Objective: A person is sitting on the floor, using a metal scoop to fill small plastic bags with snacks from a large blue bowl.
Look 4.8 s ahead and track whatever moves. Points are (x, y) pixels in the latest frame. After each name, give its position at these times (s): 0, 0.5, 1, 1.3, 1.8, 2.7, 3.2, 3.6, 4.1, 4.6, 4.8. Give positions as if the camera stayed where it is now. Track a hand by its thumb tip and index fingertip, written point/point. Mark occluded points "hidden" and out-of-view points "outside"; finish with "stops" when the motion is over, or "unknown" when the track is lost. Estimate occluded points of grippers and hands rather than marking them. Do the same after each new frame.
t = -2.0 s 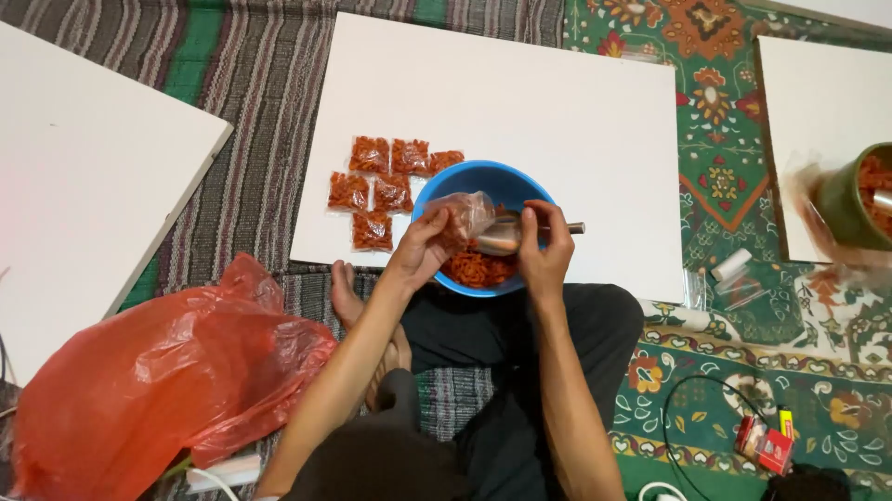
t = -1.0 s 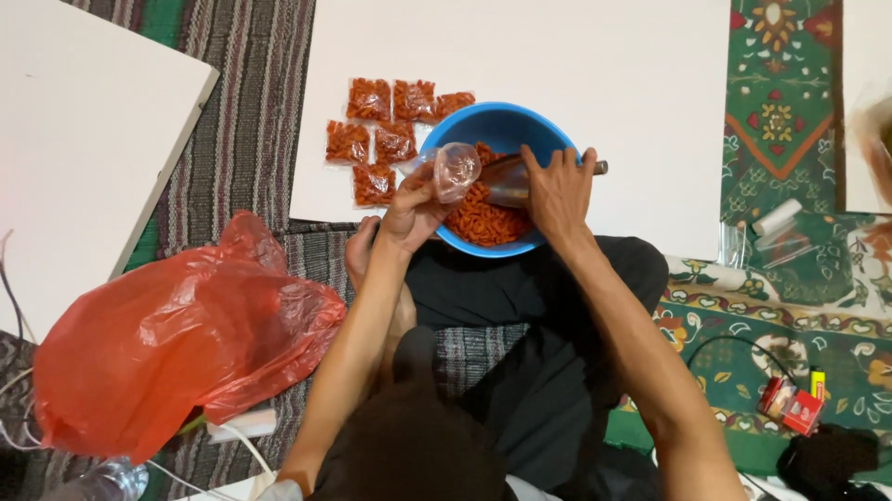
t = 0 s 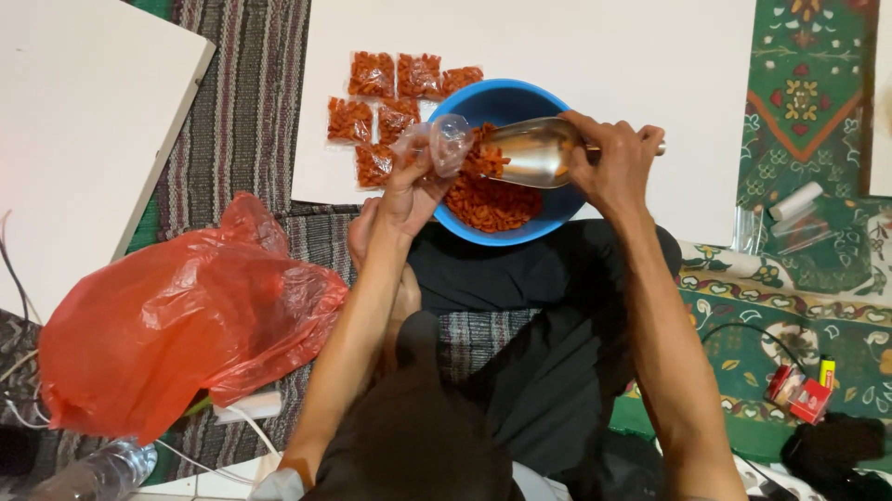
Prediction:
metal scoop: (546, 152) (588, 127) (575, 123) (577, 137) (614, 166) stops
small clear plastic bag: (439, 146) (481, 164) (479, 155) (475, 152) (495, 160) (515, 165) (521, 165) (519, 178) (510, 179) (502, 149) (519, 161)
left hand: (426, 148)/(427, 142) (484, 166)/(488, 141) (474, 164)/(487, 144) (454, 158)/(471, 151) (475, 154)/(502, 143) (497, 179)/(528, 166) (498, 171)/(524, 170) (506, 153)/(480, 113) (525, 174)/(520, 151) (478, 141)/(473, 133) (502, 155)/(496, 145)
right hand: (575, 153)/(561, 118) (639, 103)/(613, 69) (617, 64)/(605, 31) (608, 135)/(611, 97) (512, 156)/(519, 117) (525, 138)/(524, 125) (539, 133)/(526, 122) (539, 150)/(528, 137) (532, 158)/(524, 144) (528, 190)/(539, 116) (498, 186)/(508, 142)

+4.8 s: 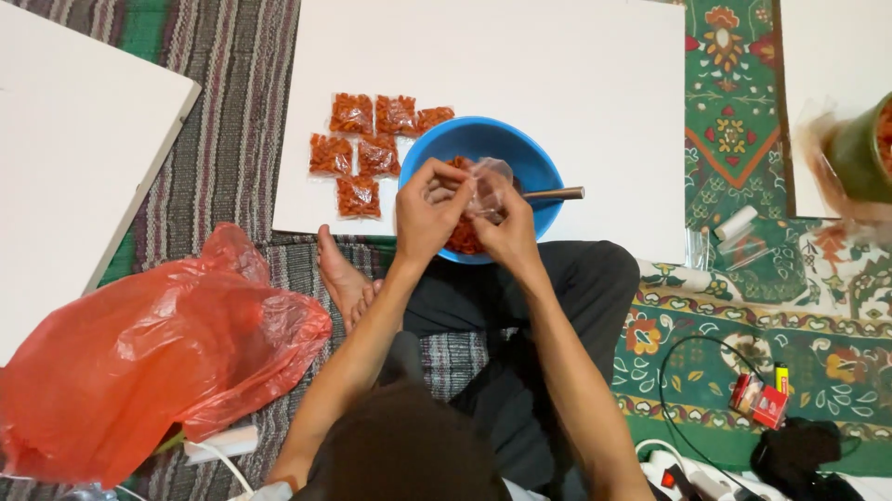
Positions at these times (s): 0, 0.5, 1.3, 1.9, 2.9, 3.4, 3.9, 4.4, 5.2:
small clear plastic bag: (485, 191) (514, 176) (481, 172) (505, 165) (473, 180) (477, 192) (473, 195) (465, 195) (429, 180)
left hand: (470, 186)/(464, 177) (491, 195)/(486, 173) (453, 185)/(451, 184) (466, 166)/(470, 147) (459, 186)/(455, 172) (444, 179)/(445, 180) (486, 193)/(464, 160) (445, 179)/(450, 171) (422, 191)/(432, 178)
right hand: (468, 213)/(475, 175) (494, 175)/(485, 168) (474, 199)/(486, 199) (478, 195)/(500, 187) (493, 183)/(494, 172) (504, 183)/(507, 184) (491, 186)/(492, 186) (490, 202)/(491, 192) (477, 176)/(465, 154)

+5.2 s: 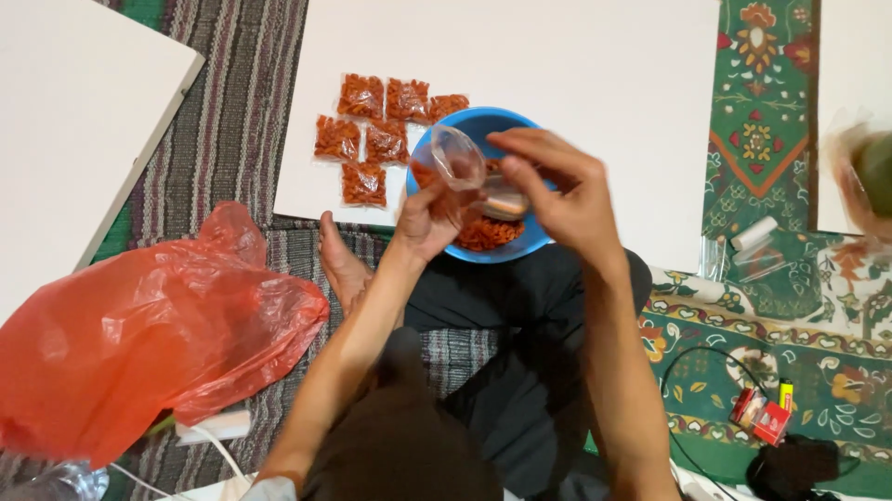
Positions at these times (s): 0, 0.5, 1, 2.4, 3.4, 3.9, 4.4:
metal scoop: (510, 200) (508, 190) (498, 186) (553, 143) (517, 189) (524, 182) (524, 182)
small clear plastic bag: (449, 164) (408, 154) (408, 155) (457, 176) (459, 172) (459, 160) (448, 162)
left hand: (440, 176)/(451, 162) (411, 170)/(420, 162) (405, 166)/(409, 158) (455, 182)/(462, 173) (452, 175)/(460, 158) (449, 171)/(464, 147) (439, 174)/(453, 140)
right hand: (504, 165)/(493, 142) (529, 199)/(530, 164) (516, 173)/(499, 157) (596, 109)/(575, 81) (525, 219)/(534, 165) unknown

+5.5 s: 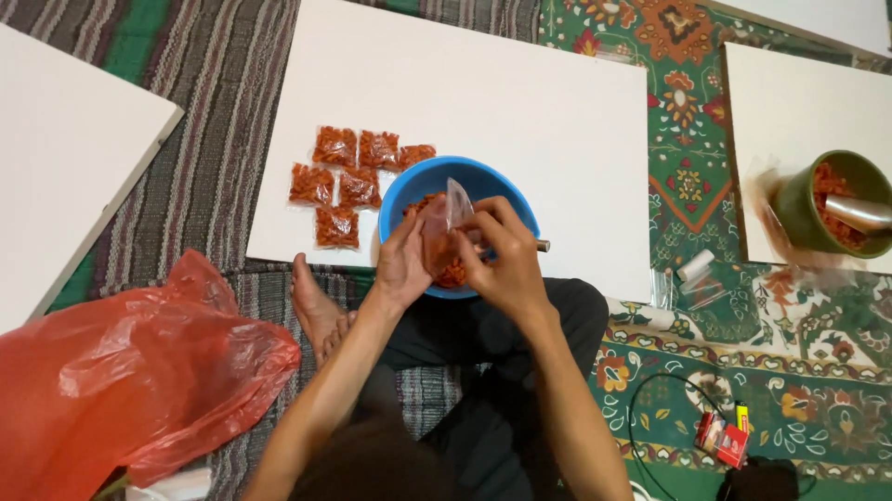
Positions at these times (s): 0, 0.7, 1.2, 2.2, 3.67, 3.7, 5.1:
small clear plastic bag: (445, 225) (447, 245) (446, 247) (453, 226) (446, 239) stops
left hand: (410, 207)/(441, 193) (427, 217)/(427, 215) (431, 213)/(447, 215) (424, 213)/(426, 213) (426, 214)/(431, 209) (425, 213)/(430, 209) (449, 243)/(437, 244)
right hand: (453, 231)/(456, 234) (427, 241)/(438, 240) (435, 241)/(451, 220) (462, 232)/(476, 224) (465, 233)/(465, 231) (468, 232)/(467, 231) (476, 231)/(464, 234)

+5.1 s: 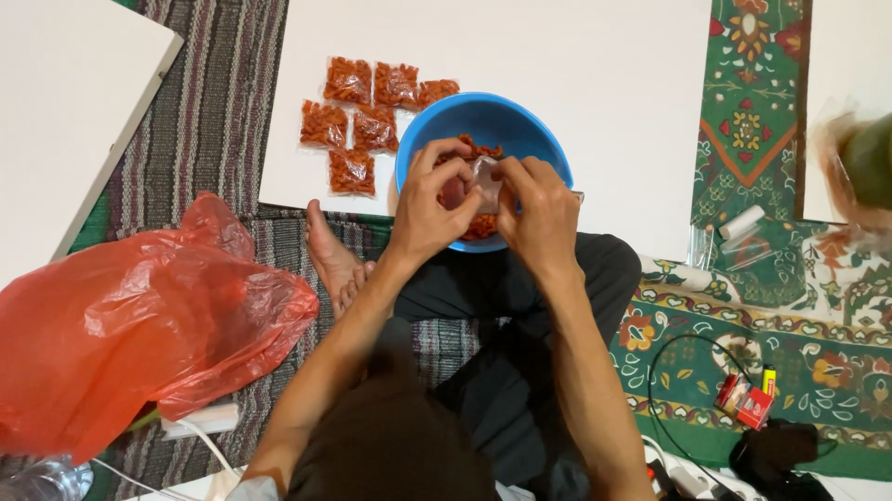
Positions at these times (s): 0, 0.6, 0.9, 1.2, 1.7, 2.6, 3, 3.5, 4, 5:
metal scoop: (578, 196) (578, 196) (578, 196) (504, 184) (533, 178) (502, 195) (496, 202) (531, 186) (576, 148) (568, 157)
small clear plastic bag: (478, 188) (467, 188) (459, 181) (427, 180) (424, 174) (425, 176) (425, 177) (423, 177) (446, 180) (452, 183)
left hand: (479, 195)/(466, 196) (428, 148)/(449, 151) (431, 157)/(447, 161) (398, 150)/(418, 152) (386, 138)/(417, 148) (399, 148)/(417, 151) (399, 151)/(417, 151) (400, 160)/(408, 154) (433, 172)/(440, 156) (437, 176)/(451, 156)
right hand: (511, 183)/(498, 186) (494, 178)/(473, 152) (509, 164)/(521, 115) (513, 204)/(539, 171) (553, 160)/(560, 161) (513, 182)/(525, 181) (508, 187)/(521, 184) (556, 178)/(567, 173) (615, 134)/(632, 125) (617, 146)/(619, 143)

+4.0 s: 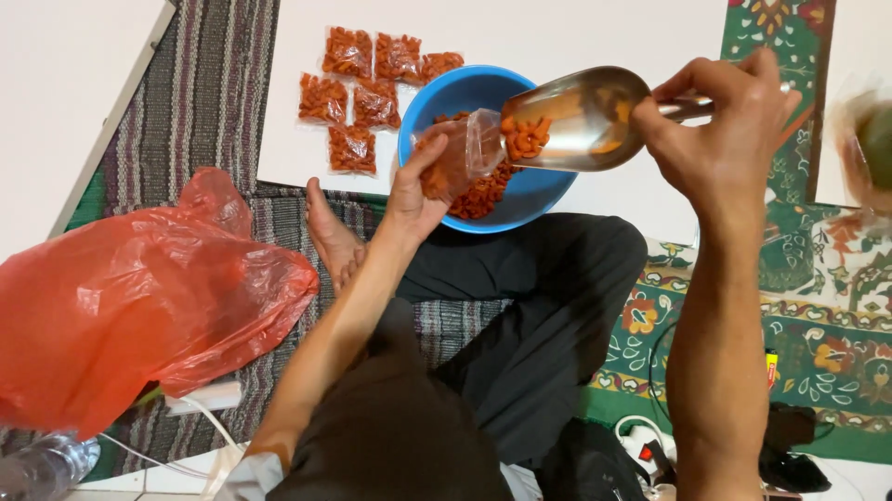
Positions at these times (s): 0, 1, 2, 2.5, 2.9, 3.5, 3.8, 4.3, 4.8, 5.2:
metal scoop: (599, 120) (591, 129) (594, 149) stops
small clear plastic bag: (457, 153) (463, 157) (507, 143) (498, 155) (497, 147) (485, 128) (491, 125) (492, 126) (491, 119) (492, 128)
left hand: (443, 144)/(451, 128) (448, 149)/(463, 127) (470, 139)/(490, 132) (480, 144)/(482, 141) (468, 139)/(472, 140) (460, 140)/(457, 142) (470, 145)/(466, 134) (471, 144)/(473, 134) (467, 136)/(475, 129) (462, 136)/(473, 133)
right hand: (643, 105)/(662, 95) (643, 119)/(645, 115) (468, 161)/(496, 173) (480, 157)/(491, 160) (481, 160)/(502, 165) (477, 159)/(487, 162) (480, 158)/(494, 160) (483, 150)/(496, 162) (481, 153)/(495, 148) (476, 155)/(487, 162)

